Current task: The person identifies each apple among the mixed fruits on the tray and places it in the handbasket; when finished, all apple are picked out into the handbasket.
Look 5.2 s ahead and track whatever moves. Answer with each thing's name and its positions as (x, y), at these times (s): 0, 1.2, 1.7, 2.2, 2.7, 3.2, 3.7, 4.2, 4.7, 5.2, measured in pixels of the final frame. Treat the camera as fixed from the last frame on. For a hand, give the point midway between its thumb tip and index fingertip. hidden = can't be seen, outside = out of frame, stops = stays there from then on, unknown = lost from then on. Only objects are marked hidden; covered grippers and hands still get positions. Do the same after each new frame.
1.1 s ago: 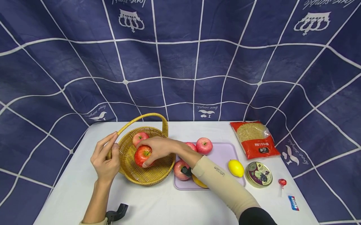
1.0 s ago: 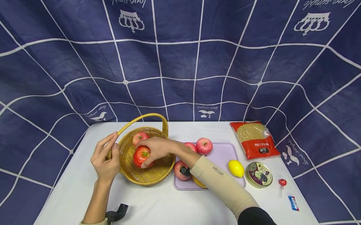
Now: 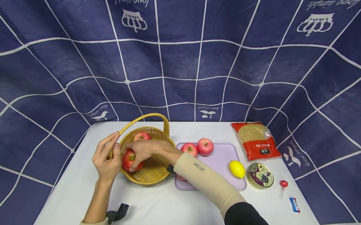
right hand: (124, 165) (123, 163) (124, 158) (124, 157) (124, 156) (123, 156) (123, 156) (124, 155) (128, 152) (148, 145)

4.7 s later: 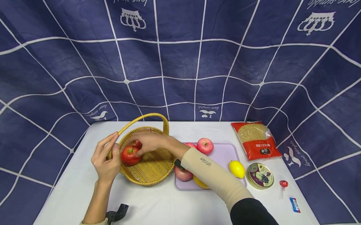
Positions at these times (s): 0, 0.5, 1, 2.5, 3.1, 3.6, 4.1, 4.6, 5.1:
right hand: (128, 152) (147, 145) (174, 143) (201, 147) (200, 147) (201, 147) (201, 146) stops

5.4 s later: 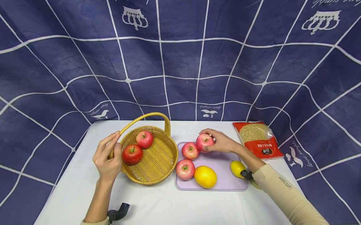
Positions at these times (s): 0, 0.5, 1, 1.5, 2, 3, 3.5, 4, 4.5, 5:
pink apple: (205, 142) (202, 142) (198, 143) (192, 145) (184, 148) (170, 156) (162, 164) (156, 169) (147, 172) (143, 171)
right hand: (200, 143) (198, 143) (194, 142) (187, 145) (178, 148) (163, 158) (155, 167) (149, 173) (142, 177) (137, 176)

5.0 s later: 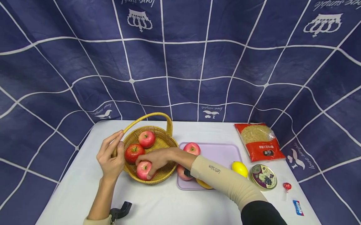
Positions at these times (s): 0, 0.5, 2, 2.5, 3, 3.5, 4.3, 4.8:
right hand: (139, 175) (137, 172) (145, 162) (164, 154) (184, 146) (189, 148) (187, 152) (187, 152)

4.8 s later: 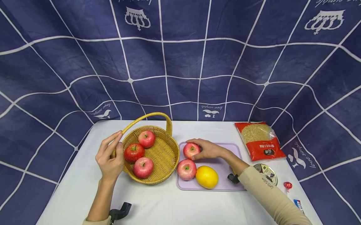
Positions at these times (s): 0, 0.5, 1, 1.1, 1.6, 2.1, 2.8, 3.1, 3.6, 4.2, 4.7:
pink apple with yellowish top: (192, 151) (192, 151) (192, 151) (192, 151) (193, 150) (193, 148) (191, 147) (189, 147) (184, 150) (178, 153) (170, 158)
right hand: (187, 152) (187, 152) (188, 153) (188, 153) (188, 151) (189, 149) (186, 148) (185, 147) (179, 151) (173, 154) (164, 160)

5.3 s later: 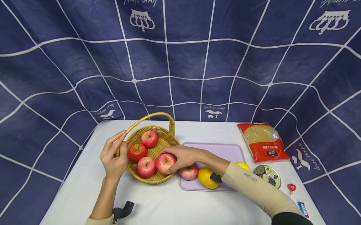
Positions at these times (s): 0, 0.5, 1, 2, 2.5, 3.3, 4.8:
pink apple with yellowish top: (166, 163) (164, 166) (165, 167) (158, 170) stops
right hand: (160, 167) (159, 170) (159, 169) (153, 171) (155, 168) (172, 161) (185, 174)

